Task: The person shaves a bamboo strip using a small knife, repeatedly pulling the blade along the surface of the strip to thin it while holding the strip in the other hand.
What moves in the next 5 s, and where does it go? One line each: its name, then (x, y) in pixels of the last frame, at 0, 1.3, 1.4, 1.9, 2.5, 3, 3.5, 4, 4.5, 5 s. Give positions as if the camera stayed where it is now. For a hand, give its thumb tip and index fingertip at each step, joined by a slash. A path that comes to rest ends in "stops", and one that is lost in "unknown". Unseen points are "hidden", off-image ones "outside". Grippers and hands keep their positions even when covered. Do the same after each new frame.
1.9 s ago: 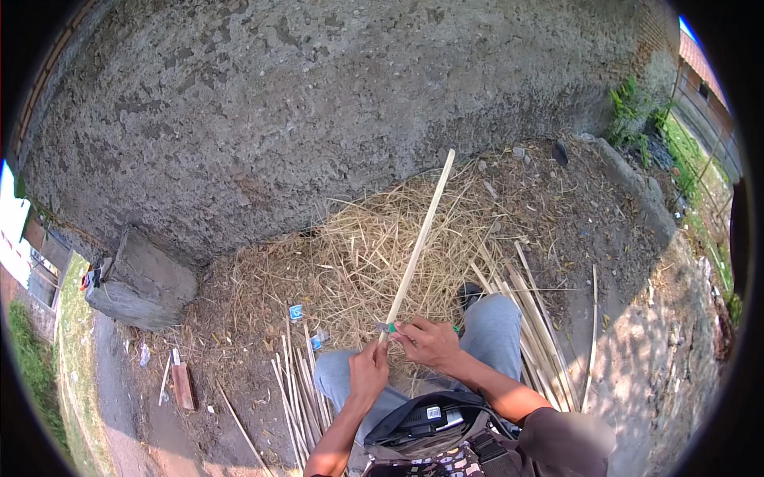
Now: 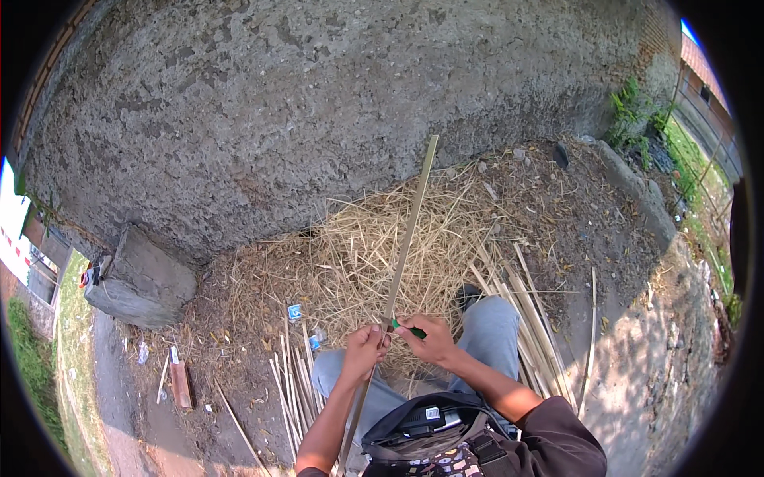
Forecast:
long flat bamboo strip: (390, 304) (407, 321) (404, 322) (379, 365) (375, 313) (389, 305) (389, 308) (384, 311) (396, 329) (381, 346)
small green-handled knife: (400, 327) (445, 254) (444, 250) (495, 224) (390, 329) (392, 330) (389, 335) (388, 329) (425, 271) (436, 242)
left hand: (377, 325)/(388, 334) (389, 349)/(397, 361) (387, 353)/(394, 365) (349, 399)/(355, 410) (364, 345)/(375, 354) (372, 339)/(382, 350) (385, 348)/(379, 351) (381, 352)/(375, 353) (384, 367)/(375, 367) (367, 389)/(360, 385)
right hand: (400, 330)/(407, 327) (444, 258)/(449, 256) (444, 254)/(451, 253) (489, 217)/(493, 221) (393, 331)/(400, 326) (398, 338)/(402, 332) (396, 343)/(398, 337) (393, 338)/(394, 330) (421, 287)/(427, 284) (431, 248)/(436, 246)

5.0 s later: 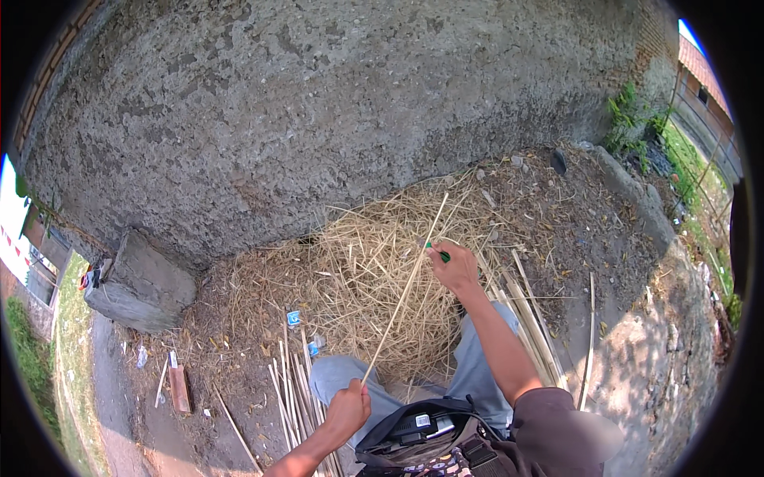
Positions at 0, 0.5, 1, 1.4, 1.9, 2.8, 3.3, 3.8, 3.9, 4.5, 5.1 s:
long flat bamboo strip: (378, 351) (372, 380) (336, 353) (370, 350) (374, 296) (381, 295) (382, 297) (386, 303) (386, 302) (387, 297) (386, 294)
small green-handled knife: (433, 248) (456, 245) (475, 241) (459, 261) (466, 260) (483, 257) stops
left hand: (365, 393)/(358, 390) (345, 445)/(337, 430) (341, 398)/(328, 403) (367, 391)/(355, 398) (356, 342)/(338, 346) (365, 308)/(356, 299) (370, 307)/(359, 298) (375, 315)/(365, 306) (375, 315)/(365, 306) (370, 311)/(363, 304) (367, 310)/(359, 303)
right hand: (428, 254)/(433, 253) (470, 239)/(475, 241) (468, 243)/(474, 250) (448, 258)/(453, 262) (451, 255)/(444, 258) (469, 248)/(470, 258) (475, 248)/(475, 261) (476, 247)/(475, 261) (477, 246)/(475, 261) stops

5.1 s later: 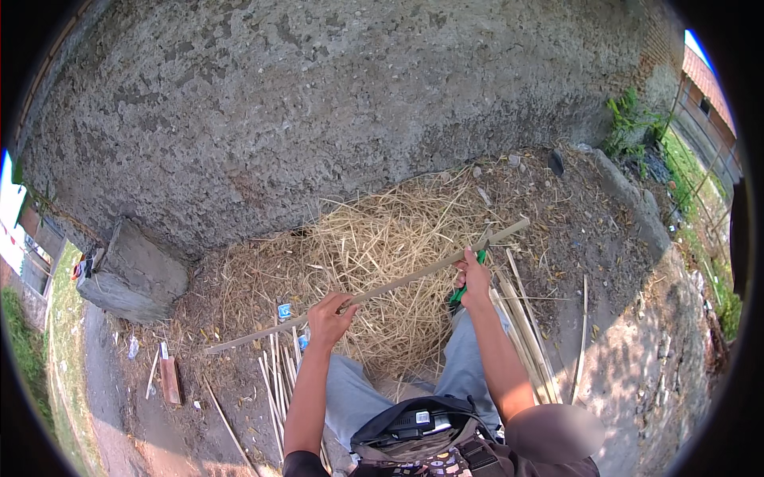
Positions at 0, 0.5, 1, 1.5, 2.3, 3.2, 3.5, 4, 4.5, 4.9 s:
small green-handled knife: (480, 259) (479, 258) (477, 258) (478, 258) (477, 259) (477, 258) (477, 258) (478, 259) (488, 260) (498, 263)
left hand: (357, 306)/(350, 299) (356, 304)/(347, 297) (354, 306)/(347, 298) (354, 305)/(347, 297) (355, 306)/(347, 298) (352, 306)/(346, 299) (352, 306)/(344, 295) (351, 302)/(337, 286) (355, 297)/(329, 280) (337, 293)/(311, 278)
right hand: (469, 248)/(462, 258) (467, 247)/(460, 259) (467, 247)/(461, 258) (467, 247)/(462, 259) (466, 248)/(461, 258) (466, 249)/(459, 258) (465, 249)/(459, 258) (466, 249)/(462, 258) (475, 249)/(467, 258) (492, 249)/(483, 259)

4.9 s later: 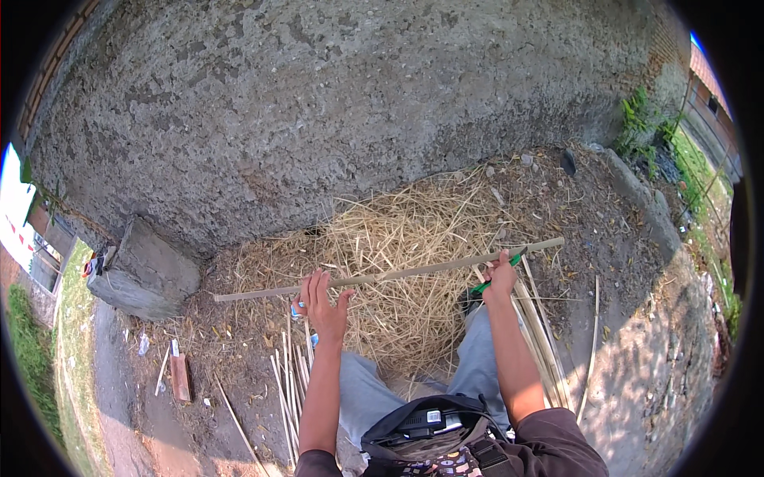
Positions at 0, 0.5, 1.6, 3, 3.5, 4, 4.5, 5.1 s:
long flat bamboo strip: (389, 275) (398, 287) (406, 284) (403, 303) (410, 303) (394, 295) (343, 296) (500, 162)
small green-handled knife: (512, 262) (518, 263) (514, 262) (491, 267) (490, 267) (483, 261) (420, 288) (477, 219)
left hand: (352, 292)/(327, 277) (356, 302)/(348, 295) (361, 298)/(347, 309) (356, 338)/(347, 333) (360, 334)/(355, 328) (326, 332)/(328, 325) (280, 314)/(275, 302) (374, 305)/(372, 297)
right hand: (506, 249)/(497, 258) (517, 252)/(506, 259) (512, 248)/(501, 252) (494, 246)/(485, 243) (497, 246)/(488, 249) (468, 251)/(464, 260) (418, 284)/(418, 269) (448, 207)/(439, 220)

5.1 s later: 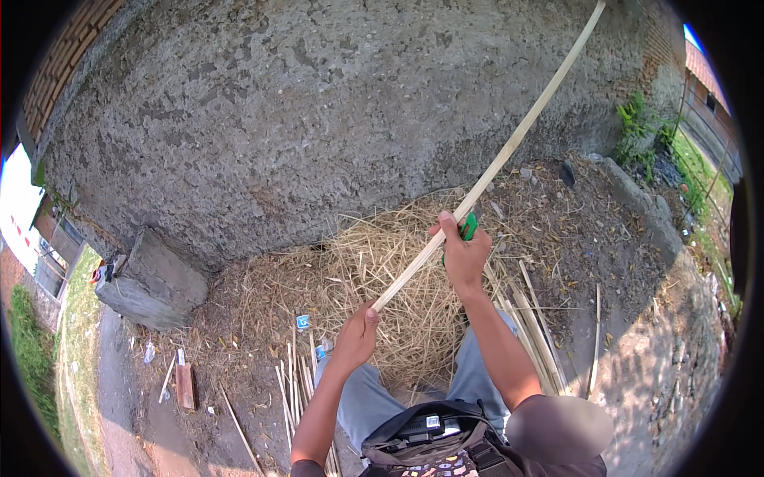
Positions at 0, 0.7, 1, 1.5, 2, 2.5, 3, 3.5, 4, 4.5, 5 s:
long flat bamboo strip: (489, 174) (402, 309) (406, 314) (401, 314) (408, 303) (405, 305) (398, 294) (401, 304) (406, 302) (395, 308) (396, 304)
small green-handled knife: (468, 228) (429, 331) (415, 340) (404, 341) (406, 365) (404, 359) (417, 320) (394, 360) (411, 317) (415, 297) (392, 363)
left hand: (374, 310)/(373, 304) (387, 355)/(390, 371) (393, 352)/(401, 367) (378, 362)/(387, 378) (388, 365)/(398, 375) (388, 364)/(394, 374) (364, 367)/(372, 377) (379, 363)/(386, 374) (383, 372)/(389, 384) (369, 373)/(375, 384) (372, 370)/(377, 380)
right hand: (441, 217)/(433, 230) (419, 330)/(424, 320) (398, 342)/(401, 349) (397, 342)/(400, 343) (411, 370)/(405, 361) (410, 365)/(406, 356) (417, 323)/(420, 331) (400, 366)/(398, 358) (412, 324)/(413, 321) (413, 300)/(417, 307) (397, 369)/(395, 361)

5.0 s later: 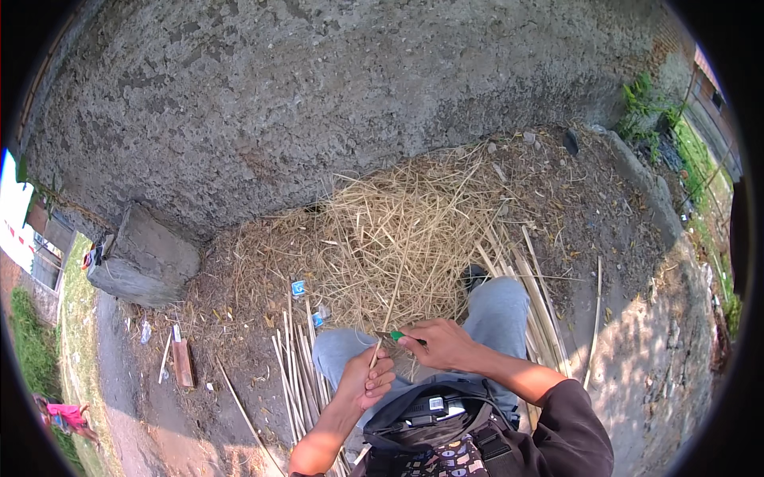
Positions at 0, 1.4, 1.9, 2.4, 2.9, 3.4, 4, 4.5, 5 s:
long flat bamboo strip: (400, 272) (405, 283) (399, 285) (392, 289) (397, 293) (397, 281) (392, 287) (406, 291) (392, 279)
small green-handled knife: (398, 336) (412, 311) (408, 269) (401, 268) (407, 283) (406, 257) (402, 334) (425, 274) (405, 271)
left hand: (375, 345)/(382, 356) (407, 368)/(397, 366) (398, 378)/(389, 376) (383, 384)/(372, 382) (390, 396)/(379, 392) (388, 393)/(378, 391) (389, 381)/(378, 378) (402, 393)/(393, 390) (384, 380)/(375, 377)
right hand: (403, 344)/(400, 335) (426, 316)/(428, 314) (424, 275)/(423, 274) (414, 279)/(413, 277) (420, 293)/(421, 292) (421, 261)/(421, 261) (416, 332)/(416, 330) (435, 279)/(435, 278) (418, 282)/(417, 279)

